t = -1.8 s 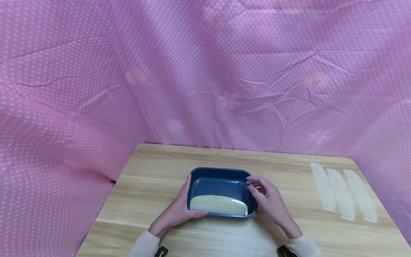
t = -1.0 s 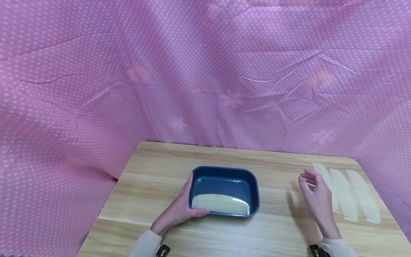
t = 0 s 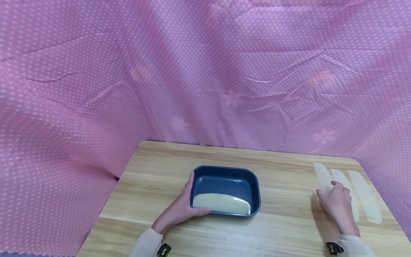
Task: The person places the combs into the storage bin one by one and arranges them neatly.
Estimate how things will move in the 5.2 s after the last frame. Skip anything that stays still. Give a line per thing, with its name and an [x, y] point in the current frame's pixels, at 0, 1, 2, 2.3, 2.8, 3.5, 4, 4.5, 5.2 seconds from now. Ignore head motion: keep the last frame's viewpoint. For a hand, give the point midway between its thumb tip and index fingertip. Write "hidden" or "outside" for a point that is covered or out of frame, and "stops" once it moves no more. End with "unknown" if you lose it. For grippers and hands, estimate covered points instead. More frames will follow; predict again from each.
cream plastic comb: [326, 183] [321, 184] [287, 173] [273, 177] [253, 185] [230, 195] [223, 202] stops
right hand: [323, 186] [325, 187] [296, 176] [285, 177] [265, 182] [241, 190] [232, 195] [230, 198] [229, 200]

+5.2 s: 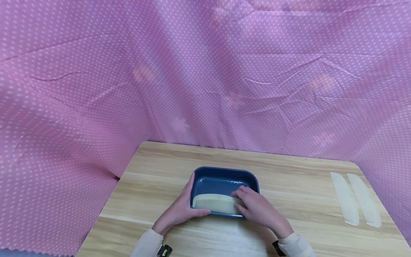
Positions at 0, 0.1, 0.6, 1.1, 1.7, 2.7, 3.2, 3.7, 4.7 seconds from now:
cream plastic comb: [345, 198] [345, 198] [345, 198] [345, 198] [345, 198] [343, 191] [343, 193] [343, 194] [327, 186]
right hand: [229, 200] [229, 199] [236, 189] [256, 181] [307, 177] [337, 194] unknown

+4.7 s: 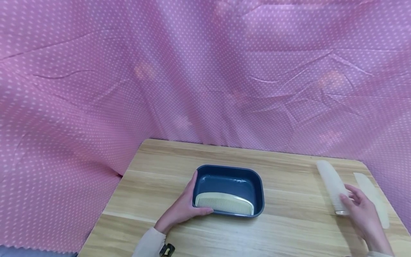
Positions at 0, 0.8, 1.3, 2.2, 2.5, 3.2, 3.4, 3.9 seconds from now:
cream plastic comb: [333, 187] [303, 176] [284, 176] [247, 184] [241, 186] [227, 195] [225, 198] [223, 203]
right hand: [337, 186] [310, 179] [292, 178] [258, 181] [251, 183] [235, 190] [233, 193] [231, 197]

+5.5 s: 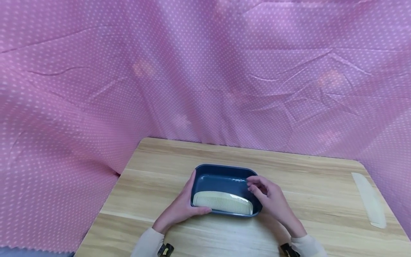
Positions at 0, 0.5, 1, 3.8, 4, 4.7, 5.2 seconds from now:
cream plastic comb: [370, 199] [370, 199] [370, 199] hidden [346, 192] [318, 180] [295, 177]
right hand: [246, 183] [263, 177] [303, 172] unknown

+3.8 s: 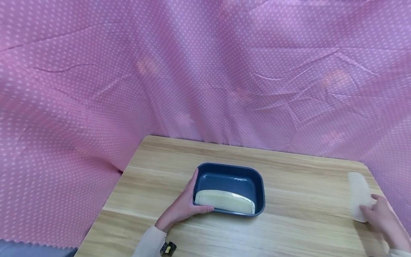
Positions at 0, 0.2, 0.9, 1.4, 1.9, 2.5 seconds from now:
cream plastic comb: hidden [350, 193] [322, 181] [299, 177] [279, 176] hidden

